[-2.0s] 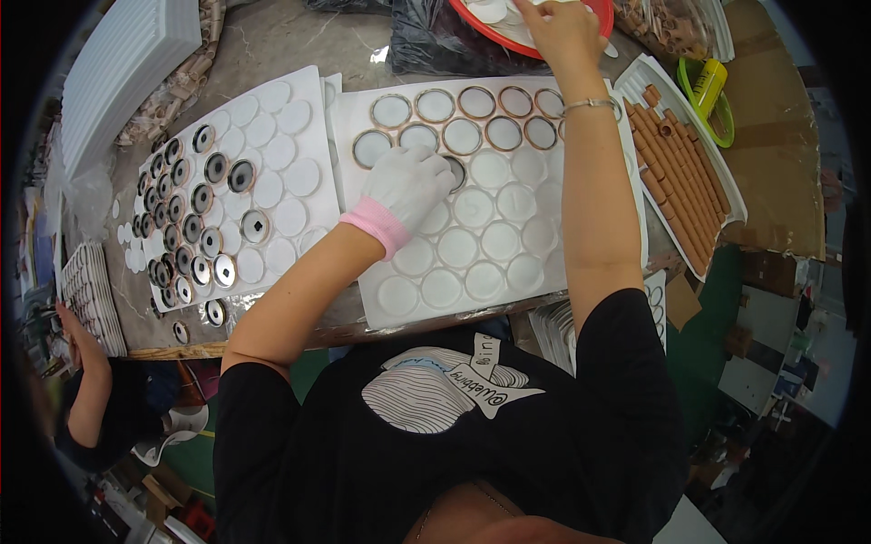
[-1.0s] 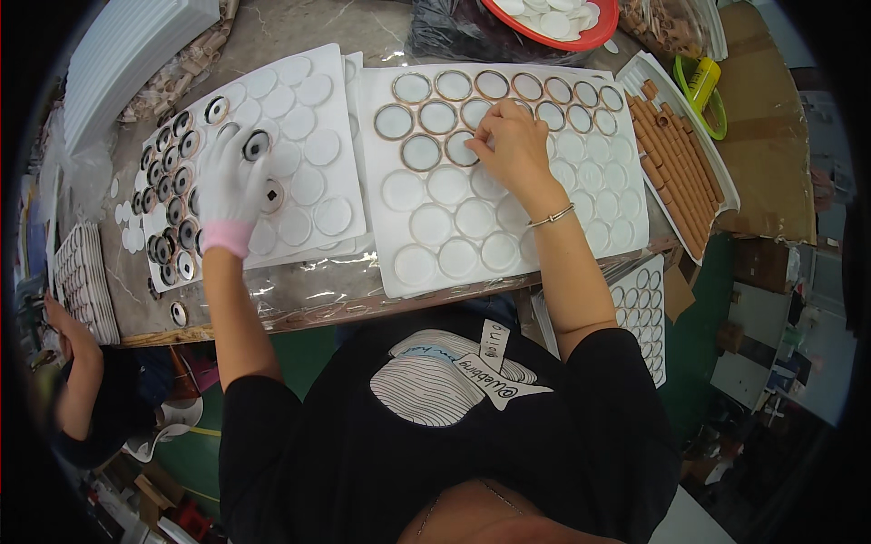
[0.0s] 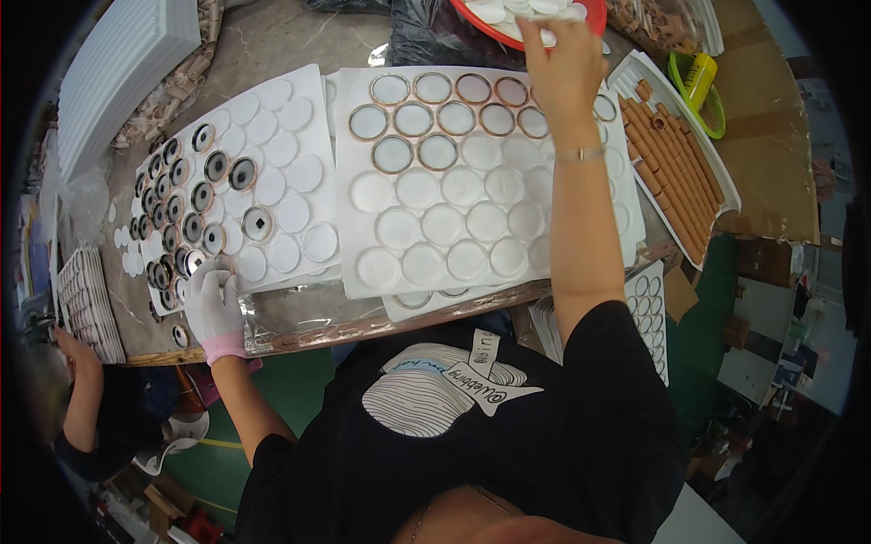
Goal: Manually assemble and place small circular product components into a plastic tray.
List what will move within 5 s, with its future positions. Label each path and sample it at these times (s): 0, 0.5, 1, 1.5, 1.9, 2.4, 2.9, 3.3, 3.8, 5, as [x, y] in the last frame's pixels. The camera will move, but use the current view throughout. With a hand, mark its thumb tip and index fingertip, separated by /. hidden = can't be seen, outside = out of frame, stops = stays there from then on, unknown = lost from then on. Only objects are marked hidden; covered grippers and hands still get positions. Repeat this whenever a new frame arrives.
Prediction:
copper-rimmed metal cap: [222, 267] [483, 150] stops
copper-rimmed metal cap: [203, 196] [203, 196] [203, 196] [203, 196] [203, 196] [215, 189] [518, 150] stops
white round pad: hidden hidden hidden hidden hidden [542, 29] [582, 60] [518, 147] stops
left hand: [227, 282]/[220, 280] [450, 169]/[462, 161] [417, 151]/[423, 124] [308, 178]/[296, 143] [231, 218]/[212, 192] [218, 202]/[212, 198] [496, 163]/[506, 158] [468, 155]/[478, 143] [256, 191]/[237, 158] [466, 215]/[480, 186]
right hand: [508, 32]/[525, 39] [522, 13]/[535, 19] [489, 147]/[507, 144] [480, 164]/[488, 151] [488, 125]/[507, 122] [557, 32]/[566, 31] [602, 65]/[609, 67] [536, 141]/[543, 142] [515, 151]/[534, 144] [515, 163]/[520, 146]

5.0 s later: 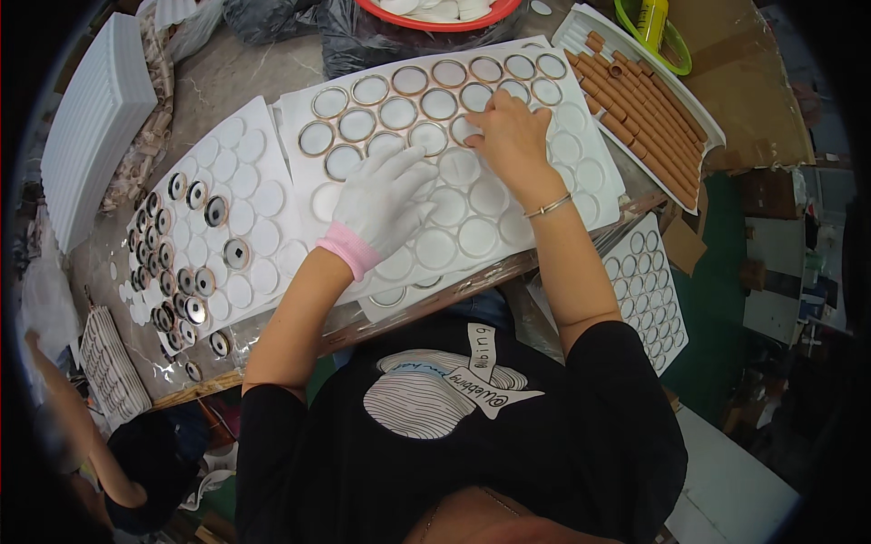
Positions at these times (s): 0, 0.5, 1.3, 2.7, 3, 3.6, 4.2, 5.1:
copper-rimmed metal cap: [216, 211] [216, 211] [213, 213] [511, 119] stops
copper-rimmed metal cap: [196, 194] [196, 194] [196, 194] [196, 194] [196, 194] [191, 213] [510, 124] [543, 110]
white round pad: hidden [482, 127] [477, 186] [505, 123] [500, 118] [511, 119] stops
white round pad: hidden hidden hidden hidden hidden hidden outside [536, 109]
left hand: [427, 206]/[432, 175] [447, 182]/[459, 141] [222, 220]/[197, 199] [401, 150]/[404, 115] [353, 227]/[309, 184] [198, 223]/[192, 224] [492, 142]/[495, 134] [456, 115]/[462, 103]
right hand: [473, 144]/[474, 126] [518, 154]/[527, 137] [485, 168]/[487, 152] [503, 118]/[509, 117] [490, 138]/[499, 125] [527, 55]/[535, 50] outside [535, 111]/[542, 110]

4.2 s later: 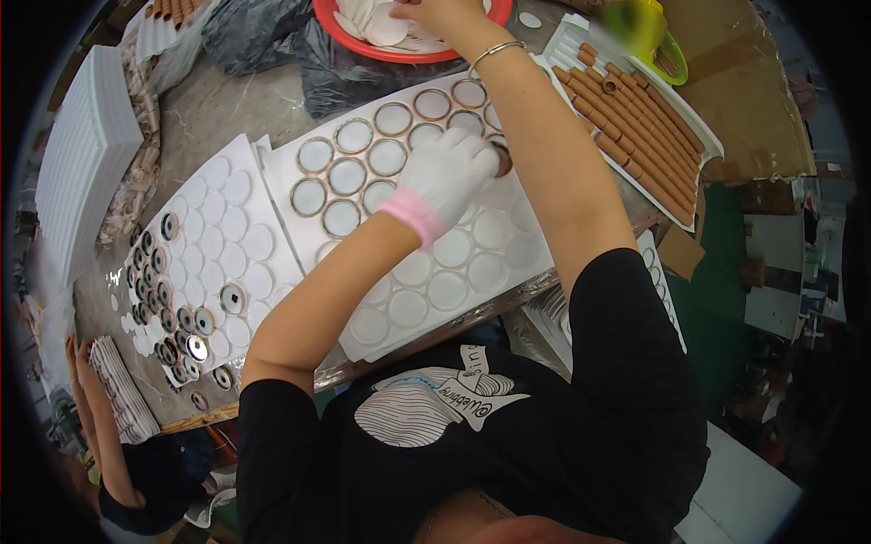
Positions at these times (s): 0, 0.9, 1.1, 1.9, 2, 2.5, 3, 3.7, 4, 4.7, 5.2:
copper-rimmed metal cap: [498, 159] [534, 140] stops
copper-rimmed metal cap: [169, 226] [169, 226] [169, 226] [188, 200] [325, 157] [559, 126] stops
copper-rimmed metal cap: [233, 298] [233, 298] [233, 298] [233, 298] [233, 298] [233, 298] [233, 298] [233, 298] [233, 298] [354, 225] [563, 155]
white round pad: [388, 24] [527, 134] [528, 135] stops
white round pad: hidden hidden hidden hidden hidden [534, 12] [560, 127] stops
white round pad: hidden hidden hidden hidden hidden hidden hidden hidden hidden [412, 34] [609, 140]
left hand: [480, 177]/[483, 168] [442, 148]/[448, 136] [207, 224]/[198, 211] [200, 216]/[196, 212] [318, 185]/[318, 177] [542, 128]/[551, 126] [517, 161]/[532, 142] [297, 209]/[281, 169] [240, 318]/[218, 292] [350, 249]/[349, 240] [548, 162]/[552, 163]
right hand: [402, 14]/[410, 10] [526, 134]/[534, 133] [532, 140]/[537, 135] [504, 36]/[514, 29] [455, 0]/outside [537, 10]/[542, 13] [554, 129]/[562, 121] [549, 141]/[573, 132] [541, 128]/[563, 121] [425, 33]/[436, 29] [610, 138]/[613, 137]

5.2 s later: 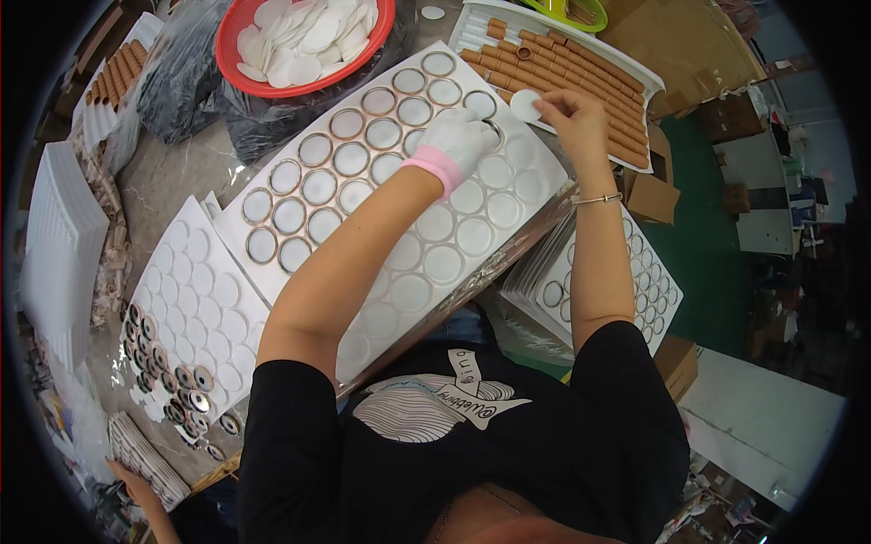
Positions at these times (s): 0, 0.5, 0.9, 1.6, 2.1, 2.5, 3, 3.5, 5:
copper-rimmed metal cap: hidden hidden [183, 372] [303, 236] [463, 158] [451, 159] stops
copper-rimmed metal cap: [203, 378] [203, 378] [203, 378] [203, 378] [203, 378] [203, 378] [183, 371] [222, 289] [428, 181]
white round pad: [527, 105] [483, 140] stops
white round pad: hidden hidden hidden [317, 56] [500, 95] [453, 156] stops
left hand: [478, 144]/[482, 145] [170, 267]/[145, 252] [204, 375]/[192, 372] [306, 261]/[300, 251] [452, 176]/[462, 169] [255, 276]/[247, 251] [207, 370]/[194, 368] [231, 306]/[225, 301] [177, 377]/[164, 374]
right hand: [534, 103]/[539, 101] [482, 143]/[488, 132] [488, 146]/[507, 130] [318, 54]/[332, 45] [512, 90]/[516, 84] [462, 153]/[466, 140] [462, 165]/[478, 141] [356, 56]/[376, 48] [446, 187]/[462, 167]

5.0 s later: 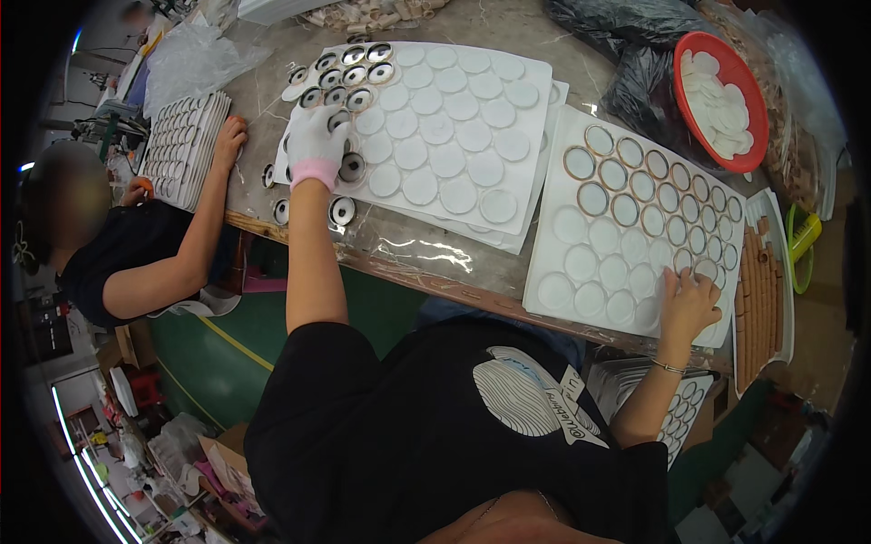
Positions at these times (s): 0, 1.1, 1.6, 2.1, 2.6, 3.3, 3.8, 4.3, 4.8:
copper-rimmed metal cap: [339, 122] [662, 256] stops
copper-rimmed metal cap: [351, 167] [351, 167] [351, 167] [351, 167] [351, 167] [465, 106] [635, 248] stops
white round pad: hidden hidden hidden hidden hidden [744, 168] [658, 249] [638, 245] [636, 246]
left hand: [347, 126]/[339, 111] [638, 261]/[645, 261] [420, 119]/[420, 92] [355, 96]/[334, 84] [332, 135]/[324, 129] [443, 127]/[451, 118] [616, 247]/[624, 249] [329, 163]/[317, 148] [364, 176]/[362, 173]
right hand: [671, 275]/[685, 275] [751, 165]/[758, 174] [660, 250]/[668, 249] [659, 267]/[678, 265] [718, 119]/[723, 123] [753, 176]/[756, 182] [665, 251]/[670, 255] [624, 257]/[632, 244] [622, 249]/[632, 239]

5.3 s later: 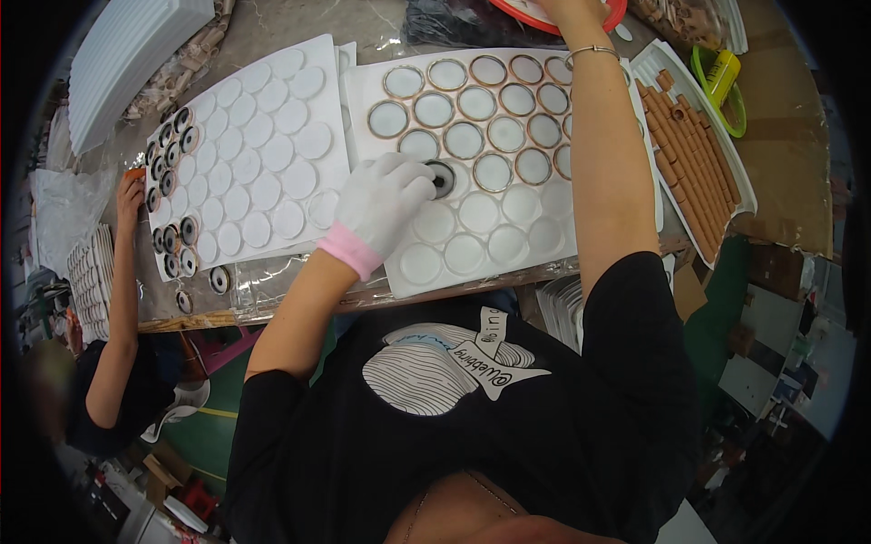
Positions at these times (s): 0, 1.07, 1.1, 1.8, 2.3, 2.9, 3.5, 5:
copper-rimmed metal cap: hidden [183, 256] [183, 255] [396, 192] stops
copper-rimmed metal cap: [189, 230] [189, 230] [189, 230] [189, 230] [189, 230] [192, 217] [424, 286] [443, 202]
white round pad: hidden hidden hidden hidden outside [415, 181] [408, 179] [408, 179]
left hand: [419, 201]/[423, 193] [185, 244]/[176, 244] [186, 245]/[177, 245] [381, 216]/[383, 209] [268, 213]/[260, 192] [199, 235]/[193, 233] [403, 307]/[404, 300] [227, 287]/[208, 282]
right hand: outside [470, 188]/[472, 164] [469, 188]/[470, 165] outside [573, 2]/outside [417, 177]/[422, 169] [417, 215]/[421, 201] [581, 28]/[591, 24]

